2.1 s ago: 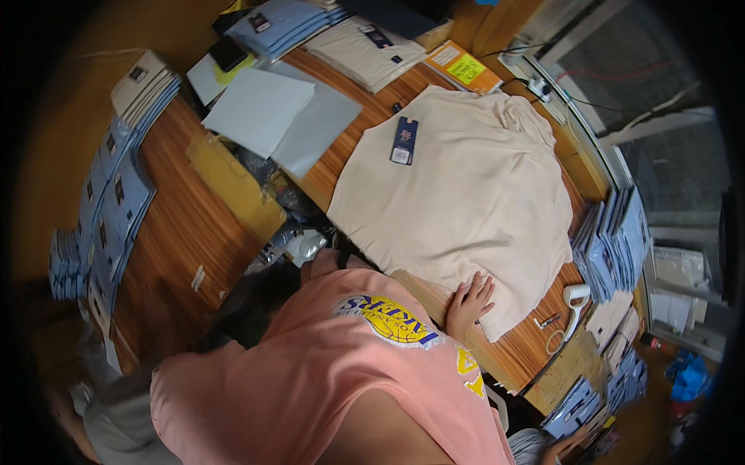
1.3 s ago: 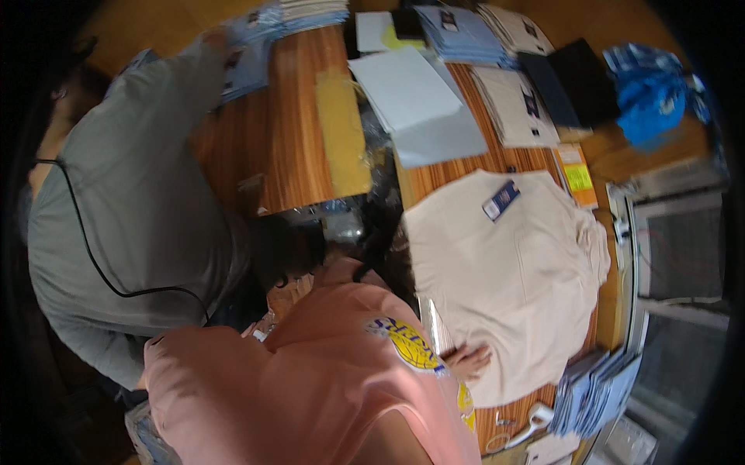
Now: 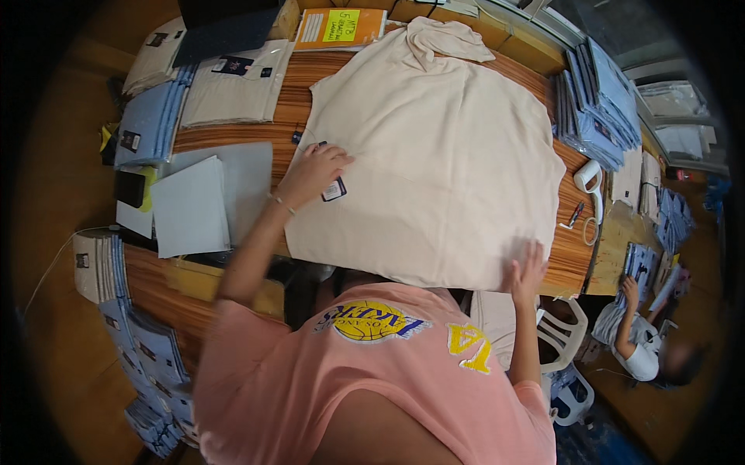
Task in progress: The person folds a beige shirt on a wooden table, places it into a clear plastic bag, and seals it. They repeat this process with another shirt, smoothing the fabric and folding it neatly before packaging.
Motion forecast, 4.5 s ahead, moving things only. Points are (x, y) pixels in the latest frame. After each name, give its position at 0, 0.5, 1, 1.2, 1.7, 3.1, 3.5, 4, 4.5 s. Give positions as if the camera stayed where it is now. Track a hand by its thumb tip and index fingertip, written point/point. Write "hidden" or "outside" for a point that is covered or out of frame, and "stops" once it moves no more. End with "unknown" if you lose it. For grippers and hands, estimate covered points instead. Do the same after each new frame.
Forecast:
beige long-sleeved shirt: (428, 169) (430, 162) (432, 146) (436, 142) (431, 155) (426, 155) (429, 155) (416, 158) (432, 162)
navy and white hang tag: (329, 179) (258, 130) stops
left hand: (341, 180)/(346, 160) (337, 66)/(327, 67) (309, 61)/(303, 61) (350, 50)/(347, 43) (435, 68)/(425, 62) (423, 67)/(421, 60) (390, 18)/(387, 12) (377, 73)/(368, 61) (360, 72)/(351, 60)
right hand: (513, 266)/(528, 246) (535, 122)/(533, 114) (536, 104)/(541, 97) (517, 90)/(527, 80) (449, 84)/(453, 73) unknown

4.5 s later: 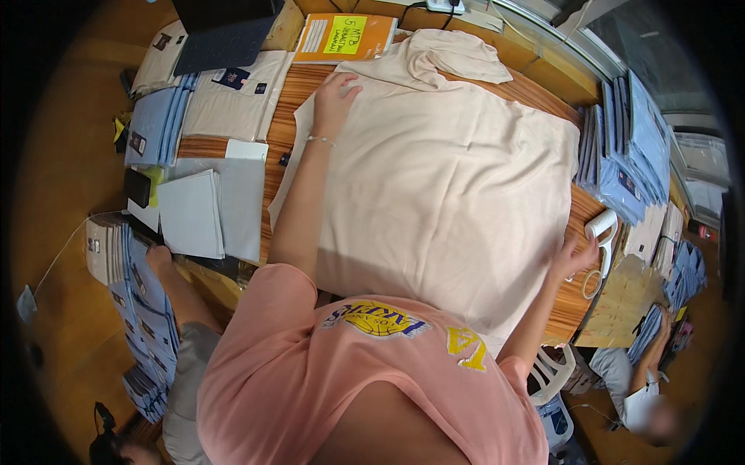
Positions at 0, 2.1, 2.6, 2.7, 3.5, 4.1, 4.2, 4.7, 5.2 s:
beige long-sleeved shirt: (431, 192) (419, 202) (434, 188) (432, 191) (421, 208) stops
thin paper insert sheet: (190, 214) (190, 214) (190, 214) (190, 214) (190, 214) (190, 214) (190, 214) (192, 211) (333, 193)
left hand: (360, 88)/(350, 75) (360, 109)/(358, 98) (358, 71)/(336, 39) (329, 128)/(318, 97) (324, 93)/(306, 74) (313, 231)/(304, 205) (267, 212)/(253, 191) (225, 225)/(218, 217) (248, 236)/(258, 220)
right hand: (575, 232)/(589, 229) (516, 195)/(522, 180) (552, 170)/(559, 163) (541, 205)/(551, 191) (529, 233)/(540, 217) (502, 296)/(524, 284) (513, 298)/(541, 287) (457, 251)/(456, 232) (414, 191)/(403, 181)

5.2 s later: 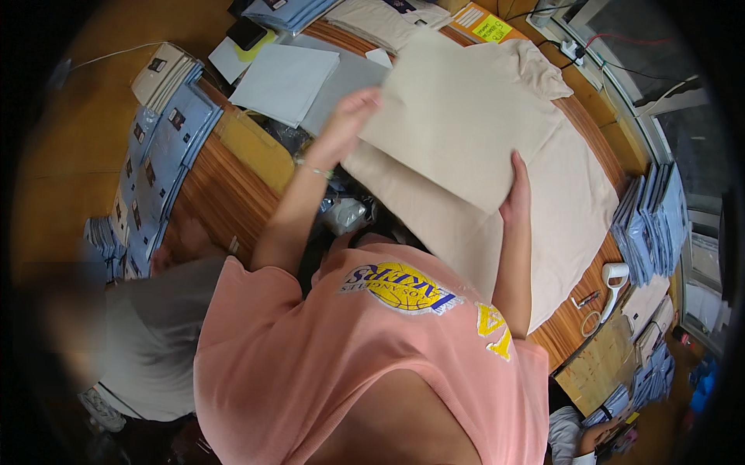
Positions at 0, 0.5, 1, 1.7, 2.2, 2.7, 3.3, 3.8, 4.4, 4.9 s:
beige long-sleeved shirt: (506, 192) (506, 192) (506, 192) (506, 192) (506, 192) (506, 192) (491, 186) (505, 171) (511, 176) (506, 179)
thin paper insert sheet: (452, 120) (464, 146) (453, 134) (449, 135) (445, 137) (443, 115) stops
left hand: (376, 98)/(389, 96) (393, 131)/(380, 95) (414, 160)/(425, 144) (410, 160)/(422, 144) (407, 160)/(419, 146) (386, 220)/(376, 228) (388, 196)/(397, 201) (418, 122)/(416, 111) (490, 146)/(494, 137) (490, 142)/(495, 136)
right hand: (514, 152)/(500, 148) (508, 177)/(514, 165) (490, 164)/(494, 162) (483, 169)/(495, 157) (482, 170)/(494, 157) (472, 298)/(473, 298) (502, 327)/(499, 323) (578, 317)/(590, 312) (589, 275)/(589, 274) (578, 279)/(589, 279)

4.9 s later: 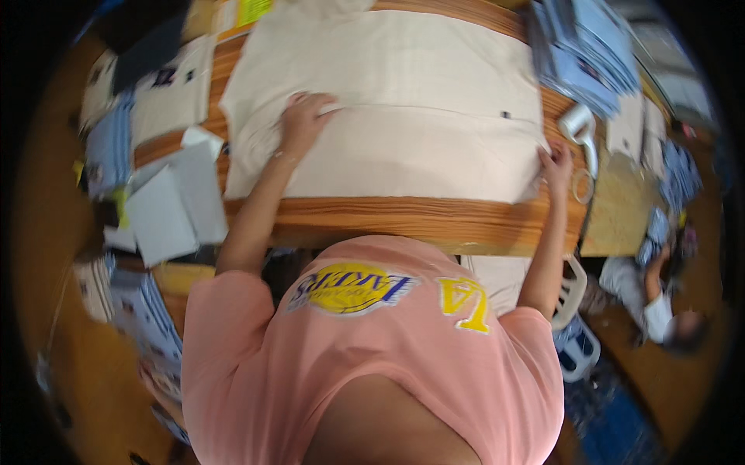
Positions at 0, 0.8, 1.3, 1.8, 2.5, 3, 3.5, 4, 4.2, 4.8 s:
beige long-sleeved shirt: (390, 110) (396, 110) (378, 140) (385, 134) (377, 133) (377, 133) (376, 131) (363, 144) (373, 142) (383, 151)
left hand: (334, 111)/(333, 101) (326, 109)/(326, 99) (335, 154)/(334, 142) (334, 184)/(327, 180) (245, 146)/(245, 131) (228, 154)/(226, 150) (237, 181)/(233, 189) (296, 207)/(312, 197) (284, 213)/(300, 187) (244, 225)/(257, 212)
right hand: (535, 147)/(547, 136) (511, 144)/(518, 128) (431, 167)/(434, 144) (357, 181)/(346, 158) (506, 180)/(515, 157) (416, 189)/(413, 170) (290, 231)/(276, 204) (354, 174)/(336, 165) (469, 170)/(446, 164) (477, 192)/(484, 178)

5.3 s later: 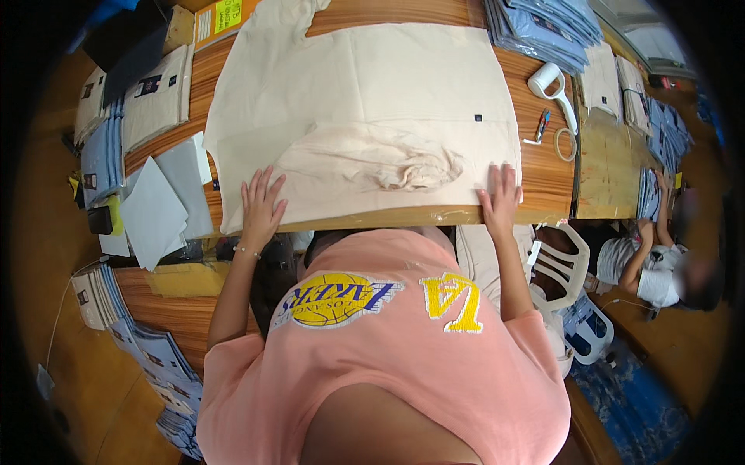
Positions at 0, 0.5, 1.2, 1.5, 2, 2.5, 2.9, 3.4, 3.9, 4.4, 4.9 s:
beige long-sleeved shirt: (367, 134) (366, 125) (381, 151) (387, 153) (368, 159) (379, 157) (383, 158) (365, 160) (339, 151) (344, 162) (351, 167)
left hand: (283, 200)/(282, 177) (256, 59)/(236, 60) (190, 176)/(195, 167) (217, 177)/(221, 173) (227, 216)/(233, 215) (336, 195)/(332, 181) (342, 212)/(342, 193) (343, 215)/(345, 201) (337, 222)/(337, 215) (320, 172)/(320, 183) (250, 170)/(243, 158)
right hand: (483, 187)/(496, 164) (487, 46)/(481, 40) (549, 120)/(544, 122) (529, 132)/(525, 137) (534, 178)/(526, 171) (535, 179)/(525, 173) (517, 124)/(522, 114) (463, 140)/(468, 113) (286, 97)/(274, 89) (362, 201)/(356, 173) (471, 144)/(468, 143)

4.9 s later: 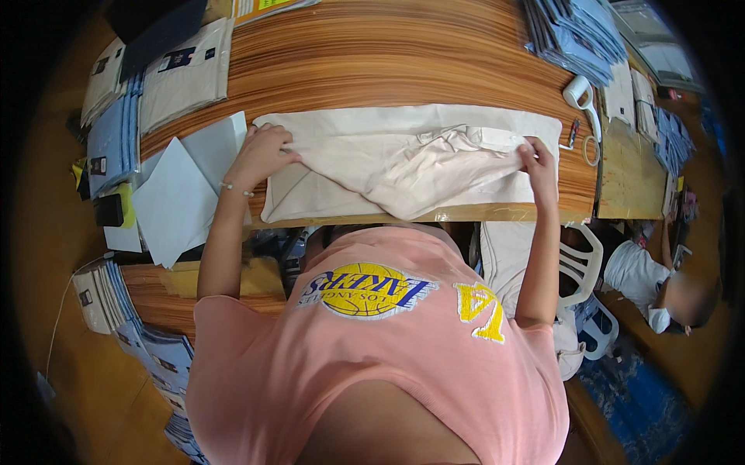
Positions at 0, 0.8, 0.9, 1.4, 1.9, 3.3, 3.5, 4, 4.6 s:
beige long-sleeved shirt: (402, 160) (410, 154) (408, 153) (418, 150) (407, 155) (404, 134) (402, 133) (410, 136) (409, 133)
left hand: (297, 158)/(288, 145) (427, 146)/(430, 134) (488, 153)/(487, 133) (505, 167)/(514, 138) (483, 156)/(472, 131) (333, 152)/(321, 139) (331, 150)/(317, 138) (332, 136)/(327, 133) (324, 139)/(323, 130)
right hand: (521, 145)/(516, 144) (541, 157)/(557, 150) (534, 157)/(553, 150) (547, 162)/(546, 149) (515, 155)/(512, 133) (429, 75)/(424, 64) (416, 77)/(415, 75) (408, 77)/(411, 79) (402, 67)/(395, 66)

